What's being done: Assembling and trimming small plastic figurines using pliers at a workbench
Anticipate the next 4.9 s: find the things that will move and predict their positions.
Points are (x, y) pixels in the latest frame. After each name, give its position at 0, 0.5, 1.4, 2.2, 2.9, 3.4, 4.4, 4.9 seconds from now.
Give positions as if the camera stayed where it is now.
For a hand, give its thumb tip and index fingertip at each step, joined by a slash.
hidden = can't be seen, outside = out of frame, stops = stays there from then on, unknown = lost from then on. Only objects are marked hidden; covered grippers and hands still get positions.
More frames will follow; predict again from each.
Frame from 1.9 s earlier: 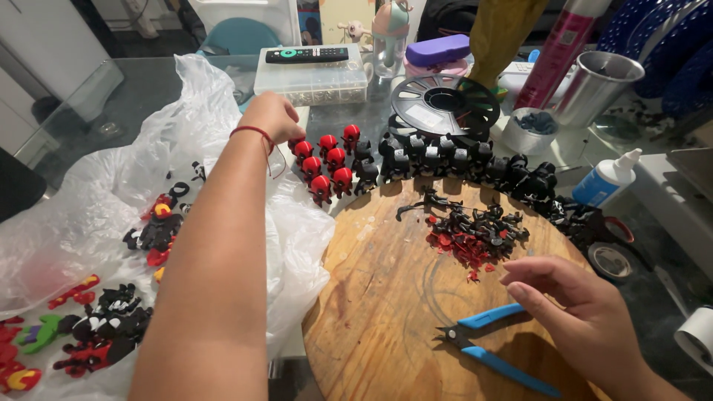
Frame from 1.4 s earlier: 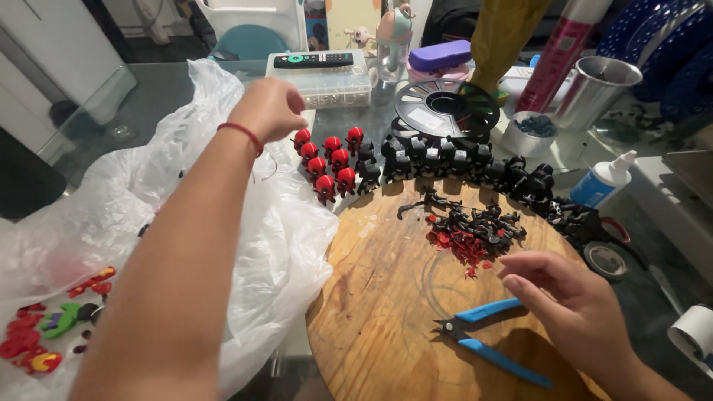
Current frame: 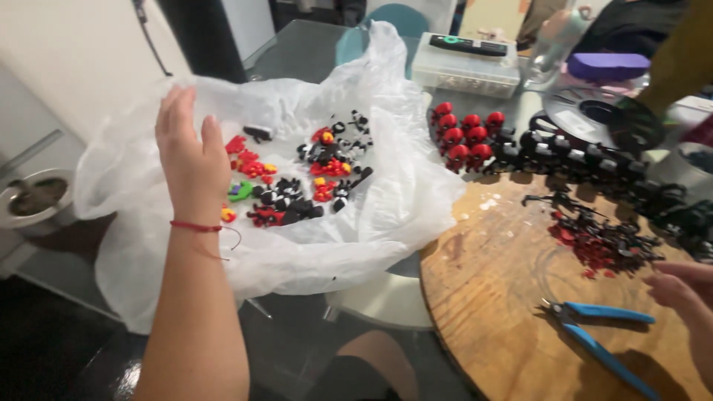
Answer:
blue-handled cutting pliers: (577, 322) (577, 322) (577, 322) (637, 297) (639, 294) (638, 294) (626, 297) (625, 299)
red and black Deadpool figurine: hidden hidden (354, 171) (586, 235) (586, 241) (587, 249) stops
left hand: (204, 119)/(193, 89) (240, 160)/(247, 157) (354, 192)/(357, 152) (584, 251)/(597, 225) (584, 244)/(593, 240) (589, 253)/(607, 240) (600, 273)/(609, 241) (595, 273)/(609, 243)
right hand: (663, 274)/(657, 265) (655, 275)/(650, 253) (610, 292)/(600, 285) (630, 321)/(609, 280) (610, 310)/(604, 265) (609, 312)/(604, 266) (598, 318)/(599, 285) (598, 321)/(593, 283)

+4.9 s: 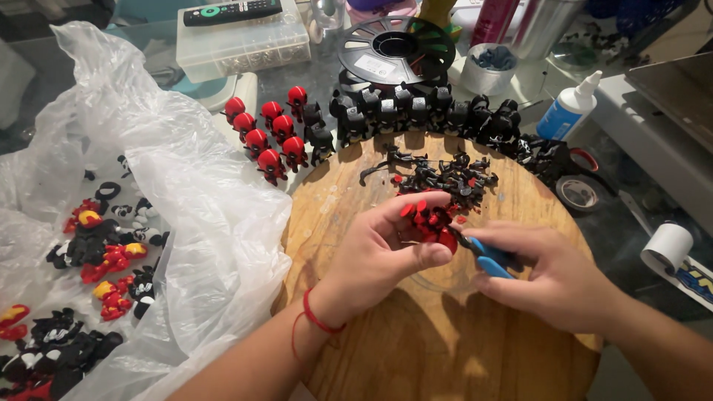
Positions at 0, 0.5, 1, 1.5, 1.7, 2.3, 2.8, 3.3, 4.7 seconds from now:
blue-handled cutting pliers: (486, 255) (489, 263) (492, 271) (486, 265) (491, 265) (509, 254) (451, 304) stops
red and black Deadpool figurine: (431, 224) (431, 225) (429, 236) (425, 228) (424, 226) (433, 226) (427, 214) (475, 240) (485, 246)
left hand: (447, 255)/(450, 202) (449, 254)/(452, 197) (438, 264)/(460, 213) (434, 263)/(449, 205) (432, 260)/(447, 203) (431, 238)/(451, 212) (422, 220)/(431, 195) (460, 261)/(460, 228) (462, 261)/(464, 231)
right hand: (475, 284)/(456, 241) (479, 285)/(458, 267) (487, 292)/(461, 280) (478, 292)/(455, 264) (482, 293)/(452, 259) (493, 269)/(470, 229) (443, 337)/(424, 274) (495, 268)/(485, 237) (507, 267)/(500, 235)

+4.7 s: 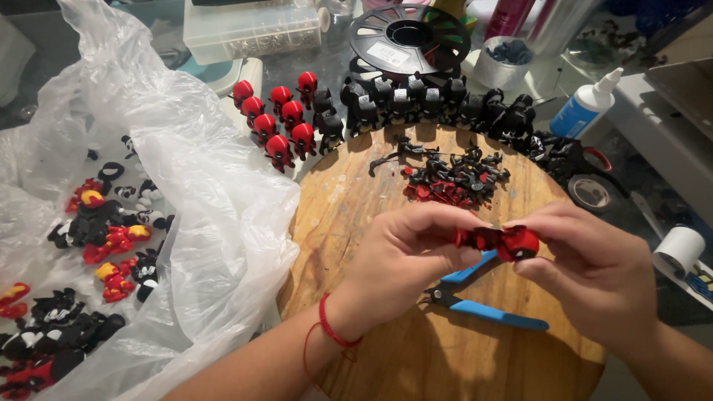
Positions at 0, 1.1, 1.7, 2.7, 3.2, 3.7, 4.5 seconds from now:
red and black Deadpool figurine: (499, 242) (490, 249) (494, 250) (511, 247) (516, 248) (511, 252) (455, 218)
left hand: (476, 256)/(479, 226) (469, 260)/(490, 236) (469, 238)/(479, 236) (482, 264)/(477, 249) (483, 267)/(482, 252) (480, 250)/(497, 237) (459, 230)/(459, 198)
right hand: (521, 264)/(514, 231) (509, 273)/(505, 231) (496, 272)/(501, 236) (538, 256)/(543, 258) (536, 253)/(548, 256) (519, 281)/(537, 238) (480, 341)/(456, 262)

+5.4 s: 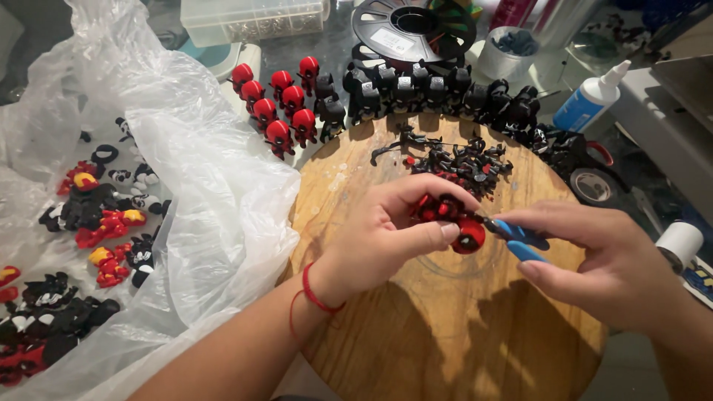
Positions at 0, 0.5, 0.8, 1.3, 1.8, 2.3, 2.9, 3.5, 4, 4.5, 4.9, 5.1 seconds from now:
blue-handled cutting pliers: (518, 239) (516, 246) (521, 250) (520, 248) (518, 249) (517, 259) (518, 240) (499, 236) (513, 243) (513, 249) (511, 248) (521, 269)
red and black Deadpool figurine: (452, 222) (451, 228) (450, 230) (450, 217) (451, 219) (454, 223) (444, 213) (440, 201) (454, 220) (455, 231) (456, 229) (460, 237)
left hand: (459, 231)/(472, 207) (461, 237)/(476, 212) (462, 241)/(477, 212) (459, 227)/(466, 196) (458, 231)/(469, 197) (457, 234)/(470, 199) (443, 221)/(456, 190) (442, 215)/(438, 179) (448, 230)/(454, 201) (454, 242)/(460, 213) (454, 240)/(462, 212) (456, 245)/(471, 208)
right hand: (522, 266)/(501, 222) (519, 275)/(496, 228) (527, 274)/(506, 231) (525, 273)/(504, 230) (523, 276)/(500, 234) (528, 284)/(502, 247) (532, 256)/(498, 253) (497, 260)/(486, 222) (512, 272)/(497, 220) (510, 278)/(491, 235) (512, 276)/(494, 241) (527, 292)/(501, 250)

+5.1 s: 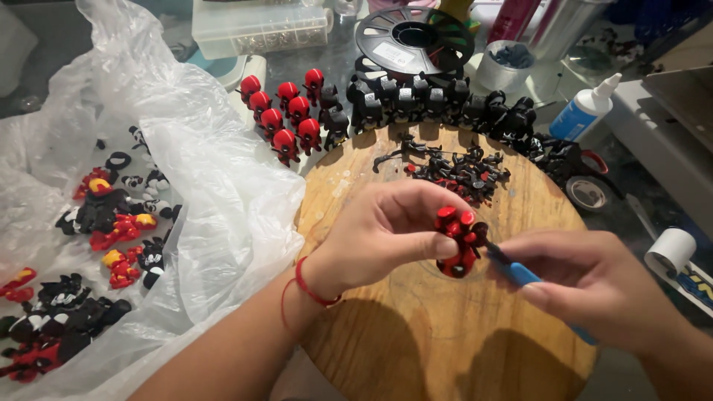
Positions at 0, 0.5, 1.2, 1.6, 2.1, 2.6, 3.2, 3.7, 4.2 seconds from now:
blue-handled cutting pliers: (515, 271) (524, 282) (500, 221) (503, 216) (506, 233) (531, 223) (532, 232) (521, 238) (508, 251)
red and black Deadpool figurine: (458, 241) (473, 249) (436, 203) (435, 208) (426, 193) (446, 199) (440, 220) (436, 216) (446, 231)
left hand: (453, 248)/(468, 213) (459, 246)/(469, 213) (429, 200)/(426, 175) (440, 211)/(433, 195) (426, 193)/(422, 174) (447, 217)/(447, 184) (459, 231)/(458, 210) (462, 241)/(462, 190) (463, 254)/(468, 212)
right hand: (523, 295)/(498, 255) (534, 298)/(486, 273) (494, 245)/(498, 194) (501, 237)/(507, 190) (513, 231)/(451, 222) (547, 215)/(497, 217) (530, 237)/(502, 212) (509, 258)/(500, 222) (501, 274)/(488, 232)

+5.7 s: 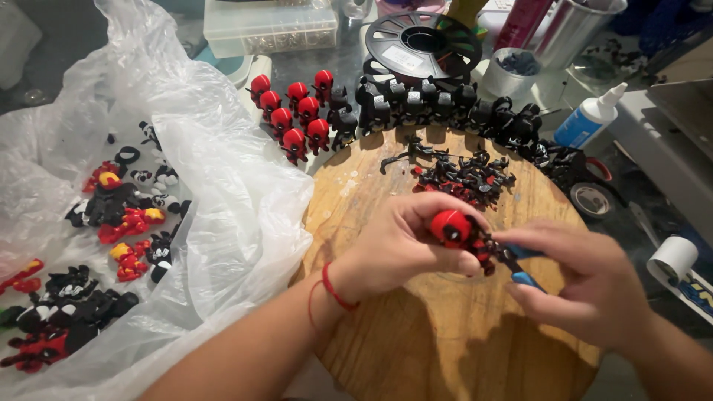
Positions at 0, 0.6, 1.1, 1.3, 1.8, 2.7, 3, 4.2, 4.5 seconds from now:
blue-handled cutting pliers: (518, 265) (517, 251) (521, 252) (520, 254) (519, 255) (527, 266) (530, 274) (508, 231) (509, 232)
red and black Deadpool figurine: (463, 237) (456, 221) (456, 227) (457, 227) (458, 230) (469, 238) (473, 253) (455, 219) (453, 218)
left hand: (476, 269)/(483, 228) (454, 225)/(473, 194) (460, 231)/(475, 201) (458, 233)/(473, 202) (466, 241)/(472, 204) (470, 246)/(489, 213) (470, 251)/(501, 231) (453, 236)/(468, 200) (449, 232)/(464, 199)
right hand: (508, 287)/(494, 241) (497, 288)/(498, 246) (509, 254)/(514, 209) (513, 262)/(513, 209) (512, 263)/(513, 208) (502, 266)/(526, 230) (505, 267)/(527, 236) (500, 252)/(501, 197) (499, 251)/(505, 194)

